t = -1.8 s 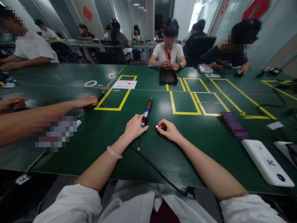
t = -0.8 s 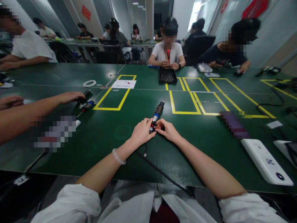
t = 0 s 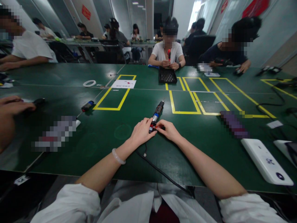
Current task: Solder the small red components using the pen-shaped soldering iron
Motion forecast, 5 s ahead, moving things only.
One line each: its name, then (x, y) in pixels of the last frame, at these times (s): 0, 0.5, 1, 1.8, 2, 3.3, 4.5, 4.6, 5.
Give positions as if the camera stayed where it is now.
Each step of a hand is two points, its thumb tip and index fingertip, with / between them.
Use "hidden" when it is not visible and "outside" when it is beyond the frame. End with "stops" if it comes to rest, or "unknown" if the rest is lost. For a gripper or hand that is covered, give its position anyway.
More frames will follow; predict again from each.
black and blue corded pen-shaped tool: (157, 116) (158, 115) (148, 110) (115, 106) stops
left hand: (155, 131)/(154, 119) (155, 129)/(154, 119) (146, 123)/(145, 113) (114, 117)/(110, 109) (113, 118)/(110, 112) (155, 130)/(156, 124) (155, 129)/(155, 127) stops

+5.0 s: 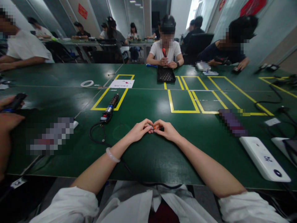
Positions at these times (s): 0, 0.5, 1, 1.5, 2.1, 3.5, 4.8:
black and blue corded pen-shaped tool: (110, 108) (110, 108) (111, 107) (131, 109) (152, 116) (152, 113) (109, 105)
small red component: (153, 128) (152, 128) (153, 128) (152, 127) (153, 127) (149, 125) (105, 115)
left hand: (153, 127)/(153, 126) (132, 114)/(132, 111) (113, 119)/(107, 113) (135, 121)/(129, 115) (153, 130)/(151, 119) (150, 126)/(150, 115) (109, 117)/(104, 115)

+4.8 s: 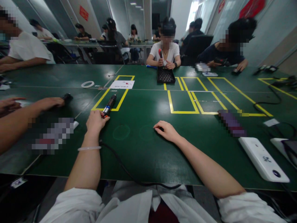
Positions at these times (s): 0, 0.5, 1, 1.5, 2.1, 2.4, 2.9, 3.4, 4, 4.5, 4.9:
black and blue corded pen-shaped tool: (109, 106) (107, 108) (107, 108) (107, 108) (107, 108) (107, 108) (107, 108) (108, 108) (125, 109) (149, 115) (150, 117)
small red component: (105, 116) (111, 110) (152, 130) (151, 130) (152, 128) (153, 128) (153, 126) (153, 127) (152, 127) (153, 126) (152, 128)
left hand: (109, 117)/(104, 115) (116, 112)/(114, 112) (151, 131)/(152, 127) (152, 133)/(151, 128) (152, 129)/(152, 126) (152, 130)/(153, 127) (143, 121)/(143, 119) (111, 120)/(104, 114) (130, 122)/(125, 114) (150, 130)/(149, 118) (151, 131)/(150, 119)

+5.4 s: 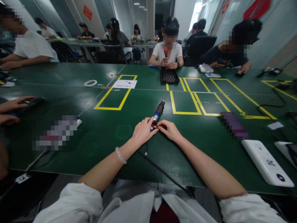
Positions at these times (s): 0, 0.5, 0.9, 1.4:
black and blue corded pen-shaped tool: (157, 115) (148, 110) (118, 106) (113, 105)
left hand: (157, 129)/(154, 118) (144, 123)/(144, 112) (118, 116)/(114, 109) (114, 117)/(110, 114)

